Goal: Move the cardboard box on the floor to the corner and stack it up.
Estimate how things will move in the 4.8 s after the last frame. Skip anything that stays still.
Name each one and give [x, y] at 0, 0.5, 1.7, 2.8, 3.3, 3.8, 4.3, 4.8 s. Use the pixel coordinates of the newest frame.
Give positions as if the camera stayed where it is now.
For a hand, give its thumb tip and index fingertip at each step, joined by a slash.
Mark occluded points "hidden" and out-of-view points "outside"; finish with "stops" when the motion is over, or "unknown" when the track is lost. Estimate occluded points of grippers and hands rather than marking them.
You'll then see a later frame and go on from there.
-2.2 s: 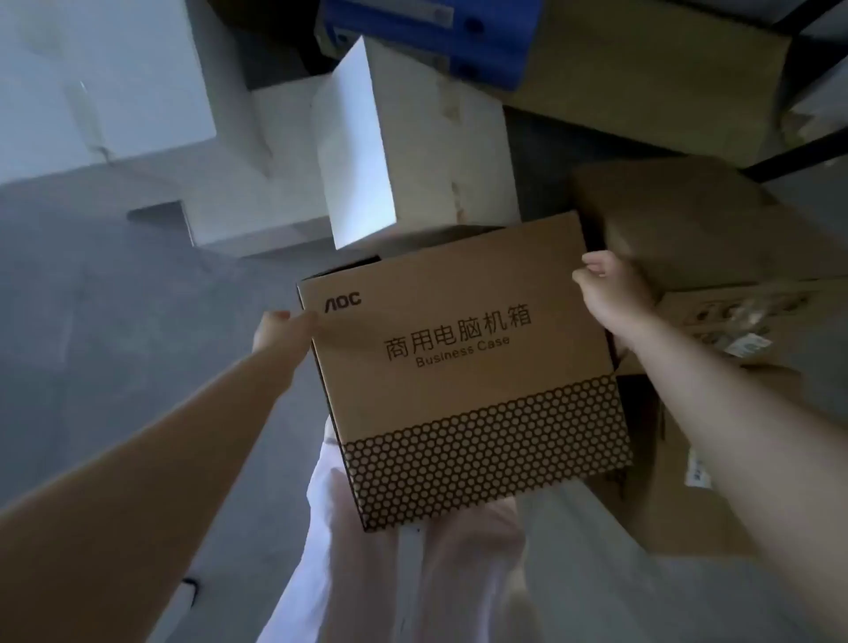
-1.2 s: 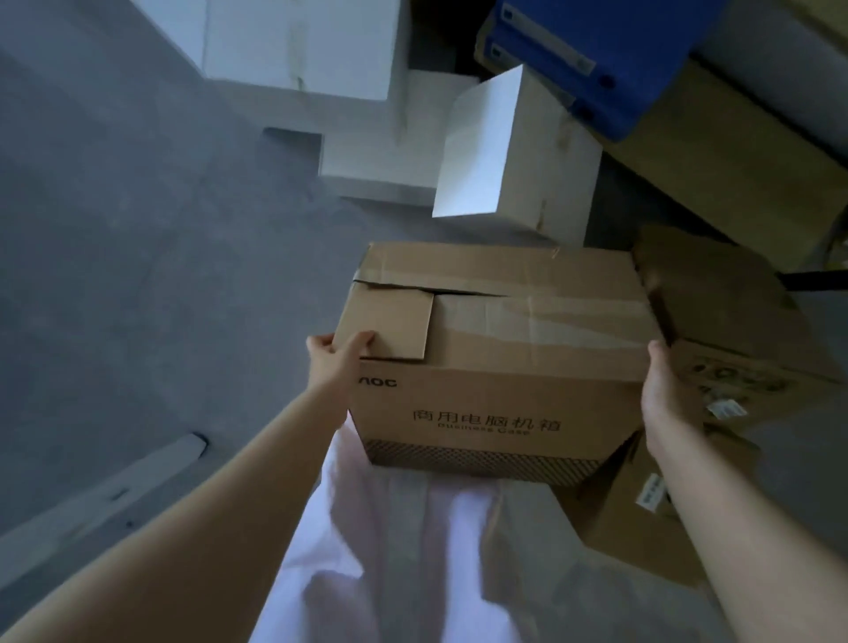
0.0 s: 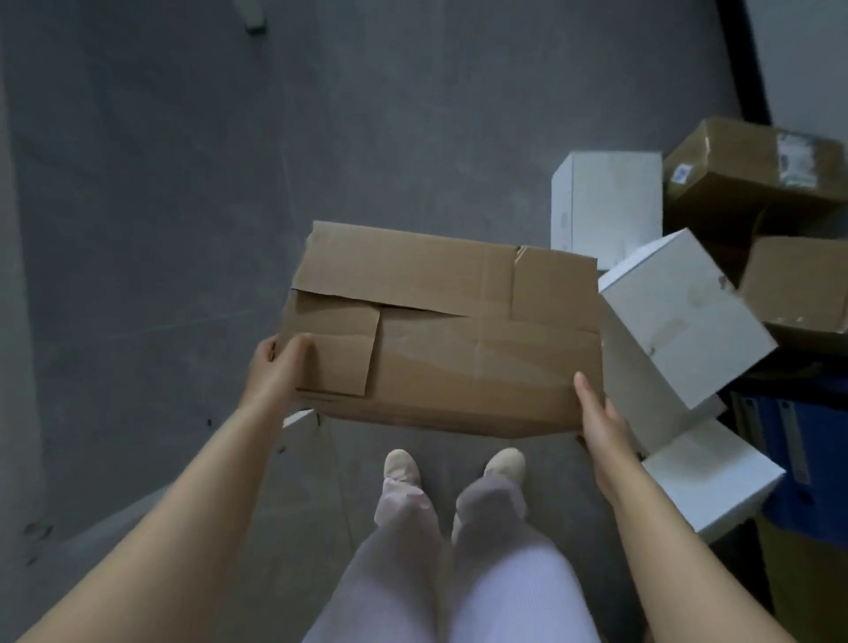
AOC computer case cardboard box: [444, 329] [427, 163] outside outside outside outside outside outside
left hand: [304, 334]/[292, 332] [287, 33]/[264, 67] outside outside outside outside outside outside
right hand: [580, 369]/[588, 383] [576, 30]/[591, 60] outside outside outside outside outside outside

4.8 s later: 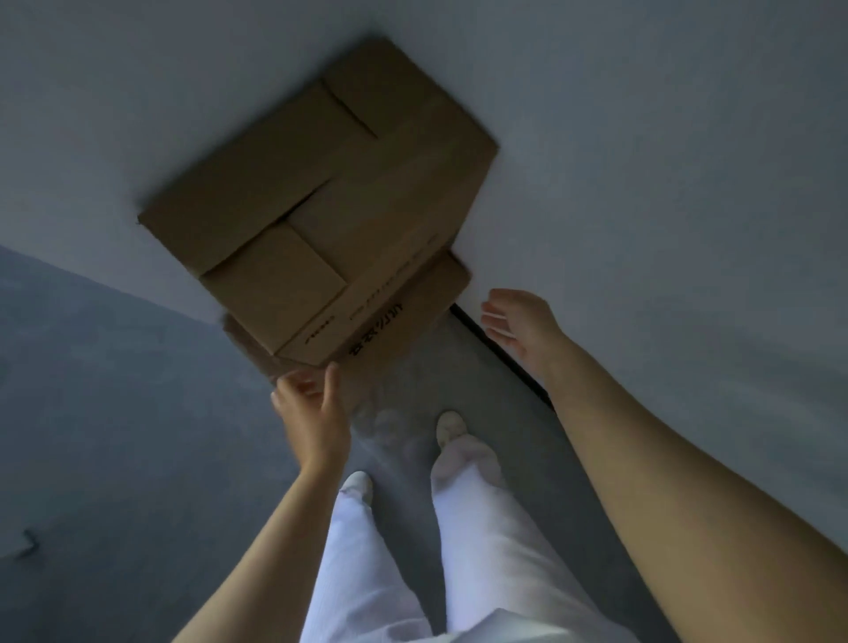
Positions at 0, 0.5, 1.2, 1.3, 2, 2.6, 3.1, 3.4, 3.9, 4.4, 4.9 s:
left hand: [329, 365]/[313, 377] [436, 534]/[436, 532] outside outside outside outside outside outside outside outside outside
right hand: [489, 296]/[483, 297] [525, 608]/[524, 599] outside outside outside outside outside outside outside outside outside

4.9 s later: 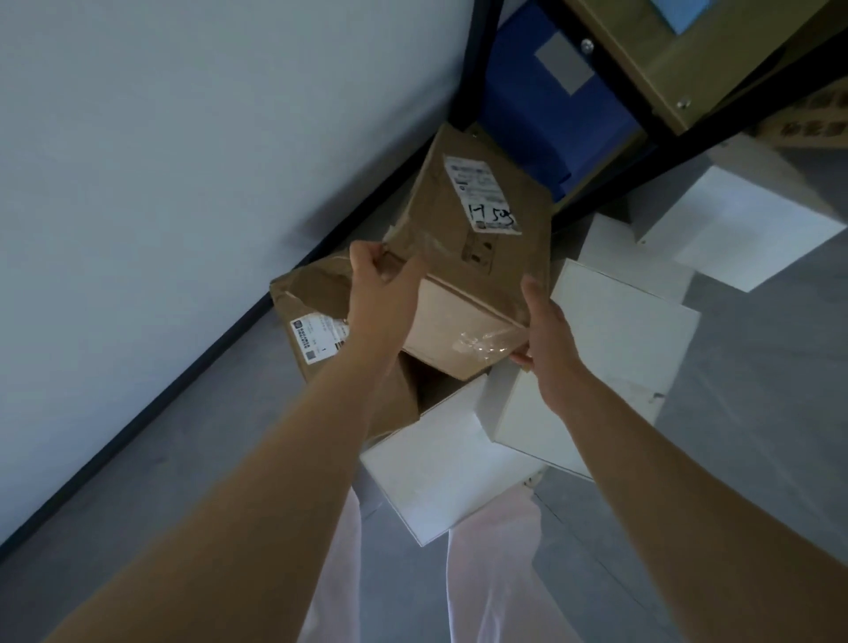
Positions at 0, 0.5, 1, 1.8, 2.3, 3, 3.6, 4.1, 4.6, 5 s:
brown box with handwritten shipping label: [470, 252] [406, 324] [298, 484] outside outside hidden hidden hidden hidden hidden
left hand: [422, 256]/[397, 248] [356, 395]/[300, 374] [253, 633]/outside outside outside unknown
right hand: [524, 279]/[530, 291] [439, 384]/[478, 390] [338, 583]/[373, 535] outside outside unknown

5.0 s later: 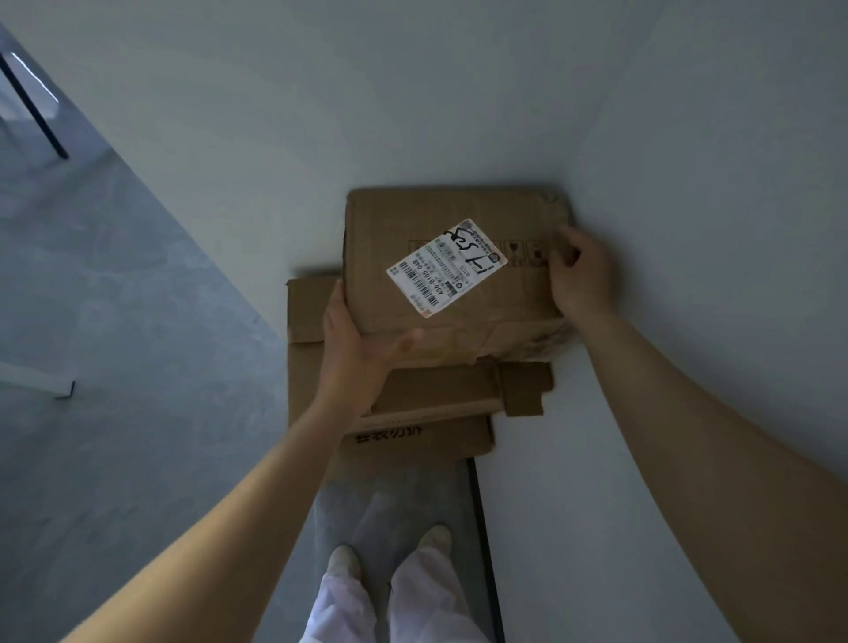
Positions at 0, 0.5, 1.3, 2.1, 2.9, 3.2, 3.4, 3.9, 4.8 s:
brown box with handwritten shipping label: [457, 272] [463, 273] [440, 428] stops
left hand: [425, 330]/[348, 276] [419, 337]/[347, 281] outside outside outside outside outside outside outside
right hand: [555, 250]/[559, 221] [553, 287]/[541, 263] outside outside outside outside outside outside outside

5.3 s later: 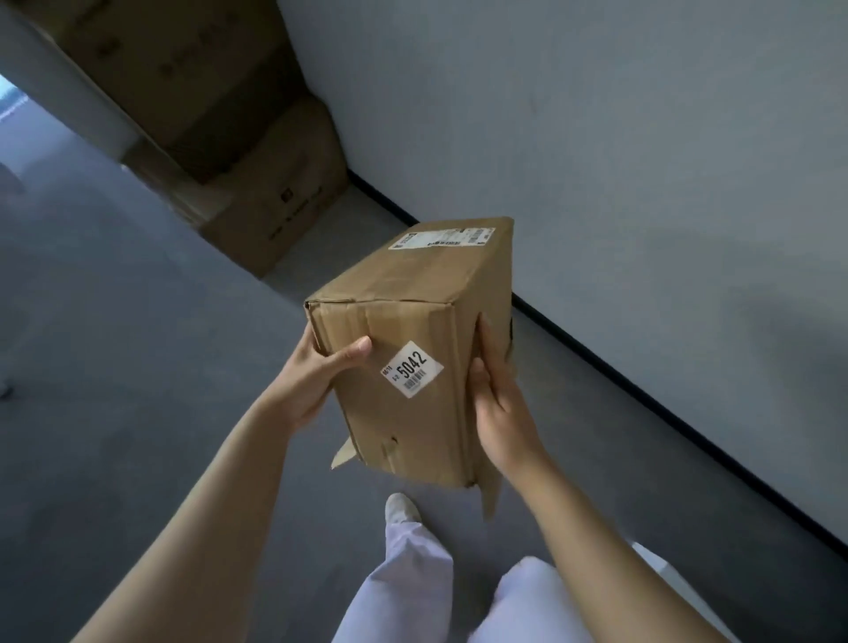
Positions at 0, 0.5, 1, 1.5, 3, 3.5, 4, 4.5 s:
narrow brown box with 5042 sticker: [413, 347] [270, 146] outside outside outside outside hidden hidden
left hand: [375, 348]/[360, 309] [117, 62]/[201, 94] outside outside outside outside [374, 201]/[382, 199] outside
right hand: [476, 353]/[484, 310] [315, 88]/[308, 18] outside outside outside outside [424, 281]/[444, 277] outside

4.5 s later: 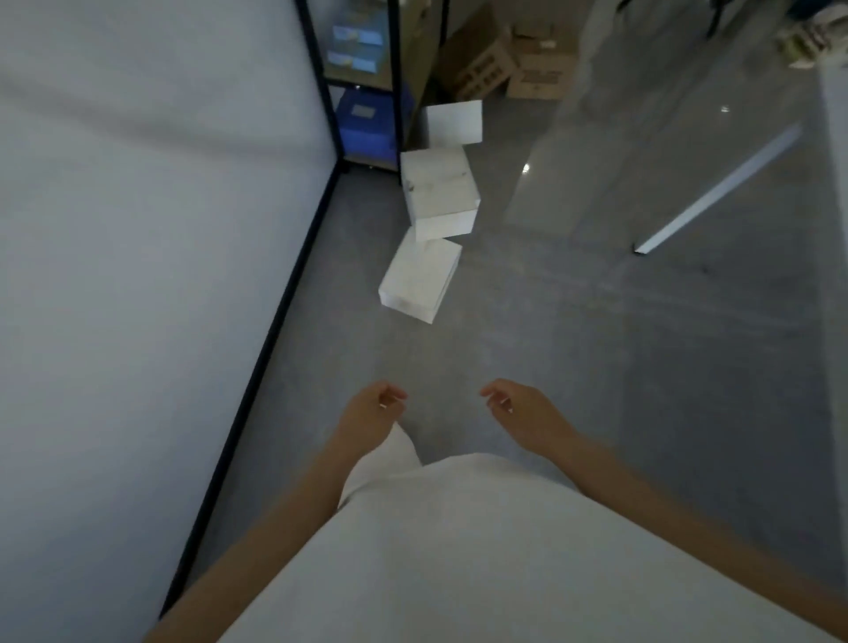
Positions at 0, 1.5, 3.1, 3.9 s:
left hand: [398, 410]/[404, 406] [551, 8]/[553, 10] [498, 8]/[486, 15] [486, 5]/[476, 12]
right hand: [496, 405]/[483, 401] [647, 34]/[640, 29] [520, 14]/[518, 14] [507, 9]/[505, 20]

